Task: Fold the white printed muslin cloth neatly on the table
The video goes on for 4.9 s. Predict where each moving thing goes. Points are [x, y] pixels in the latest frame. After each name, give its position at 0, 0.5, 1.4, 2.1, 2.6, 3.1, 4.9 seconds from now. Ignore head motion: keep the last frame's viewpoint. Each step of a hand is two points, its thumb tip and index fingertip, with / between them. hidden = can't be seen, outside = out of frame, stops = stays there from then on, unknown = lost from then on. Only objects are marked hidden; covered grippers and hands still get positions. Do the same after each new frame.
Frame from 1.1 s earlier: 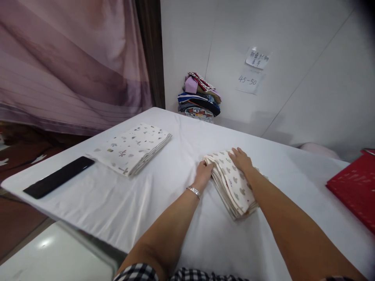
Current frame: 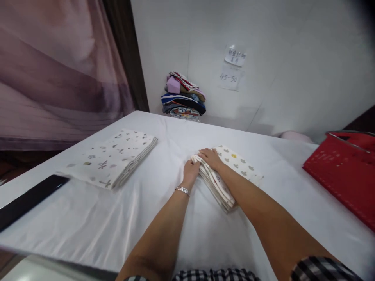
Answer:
right hand: [199, 154]/[198, 152] [223, 160]/[222, 153] [216, 177]/[215, 179] [217, 181]/[214, 181] [210, 178]/[209, 175] [205, 166]/[203, 169] [224, 201]/[215, 194]

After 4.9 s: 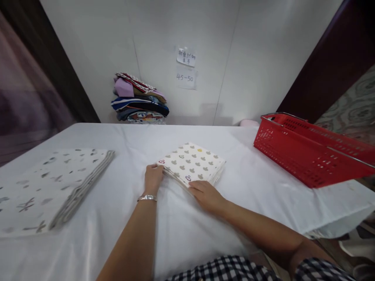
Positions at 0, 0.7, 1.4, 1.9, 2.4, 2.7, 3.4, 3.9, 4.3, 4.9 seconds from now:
folded white muslin cloth with gray mouse-head print: [193, 165] [193, 168] [200, 168] [208, 171] [208, 169] [208, 168] [203, 168] [206, 168] [205, 168] [203, 166]
left hand: [163, 167]/[158, 166] [191, 176]/[193, 175] [193, 179]/[195, 179] [186, 174]/[186, 168] [178, 170]/[181, 167] [175, 167]/[177, 163] [182, 179]/[172, 173] [196, 184]/[196, 180] [196, 185]/[194, 187] [199, 181]/[200, 174]
right hand: [196, 194]/[186, 191] [222, 162]/[220, 157] [223, 165]/[222, 155] [211, 172]/[207, 164] [205, 199]/[200, 181] [208, 200]/[200, 182] [228, 185]/[217, 173] [218, 184]/[210, 184] [217, 185]/[211, 187] [208, 182]/[203, 177]

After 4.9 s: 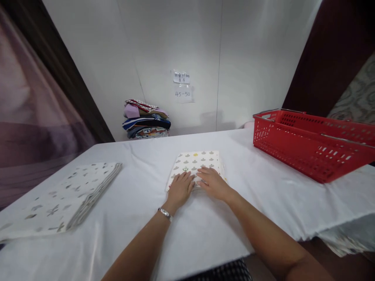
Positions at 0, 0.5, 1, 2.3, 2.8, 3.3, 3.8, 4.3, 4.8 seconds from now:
folded white muslin cloth with gray mouse-head print: [196, 168] [198, 170] [180, 171] [179, 168] stops
left hand: [193, 183]/[195, 176] [177, 173]/[171, 168] [156, 159]/[155, 155] [186, 178]/[187, 183] [187, 179]/[187, 183] [189, 180]/[187, 183] [185, 176]/[184, 181] [189, 179]/[187, 182] [189, 179]/[188, 182]
right hand: [200, 183]/[197, 179] [221, 164]/[220, 158] [212, 173]/[212, 163] [207, 164]/[204, 163] [207, 165]/[202, 163] [207, 165]/[203, 162] [205, 166]/[201, 164] [205, 166]/[201, 167] [205, 170]/[201, 167]

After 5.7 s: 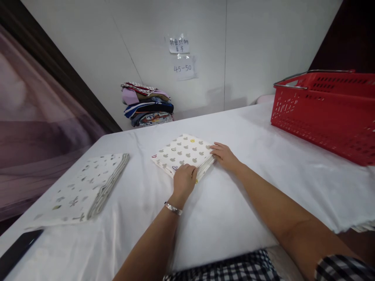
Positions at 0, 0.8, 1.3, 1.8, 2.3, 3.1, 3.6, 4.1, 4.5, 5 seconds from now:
left hand: [197, 169]/[197, 172] [196, 172]/[197, 172] [194, 170]/[196, 170] [198, 172]/[198, 169] [194, 173]/[198, 166] [196, 174]/[199, 171] [197, 172]/[199, 173] [198, 175]/[201, 175] [202, 177]/[202, 172] [161, 162]/[160, 156]
right hand: [214, 155]/[209, 155] [214, 157]/[208, 154] [215, 155]/[208, 154] [215, 154]/[208, 154] [215, 156]/[209, 155] [215, 157]/[208, 154] [216, 155]/[209, 154] [217, 157]/[208, 154] [209, 166]/[203, 159] [208, 169]/[203, 160]

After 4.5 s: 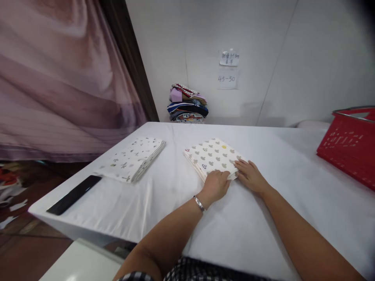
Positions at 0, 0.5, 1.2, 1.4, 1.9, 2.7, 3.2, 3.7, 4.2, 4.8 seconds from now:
folded white muslin cloth with gray mouse-head print: [214, 158] [215, 161] [226, 170] [225, 173] [230, 171] [227, 173] [233, 168] [235, 169] [232, 170] [231, 169]
left hand: [229, 181]/[229, 177] [194, 155]/[193, 150] [200, 182]/[199, 184] [204, 173]/[204, 171] [217, 160]/[212, 152] [205, 156]/[200, 157] [205, 160]/[203, 166] [214, 165]/[213, 159] [238, 180]/[237, 178] [251, 180]/[250, 182]
right hand: [237, 173]/[232, 165] [237, 176]/[234, 165] [255, 181]/[252, 183] [250, 181]/[245, 176] [230, 188]/[230, 176] [251, 167]/[247, 160] [220, 194]/[220, 176] [218, 199]/[218, 180] [260, 189]/[257, 186] [256, 177]/[257, 183]

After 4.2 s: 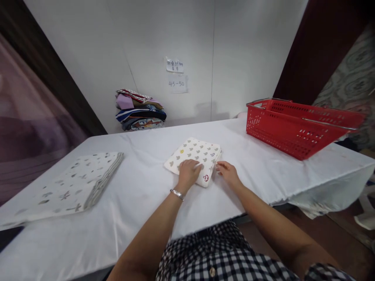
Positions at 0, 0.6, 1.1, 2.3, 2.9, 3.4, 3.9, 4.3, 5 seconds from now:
left hand: [200, 165]/[200, 165] [210, 163]/[210, 165] [213, 163]/[210, 164] [213, 166]/[211, 163] [207, 163]/[208, 162] [208, 163]/[209, 160] [210, 164]/[210, 162] [209, 163]/[209, 163] [197, 154]/[195, 152]
right hand: [216, 166]/[214, 165] [213, 159]/[215, 163] [215, 157]/[216, 161] [213, 161]/[214, 163] [213, 162]/[215, 165] [211, 162]/[215, 164] stops

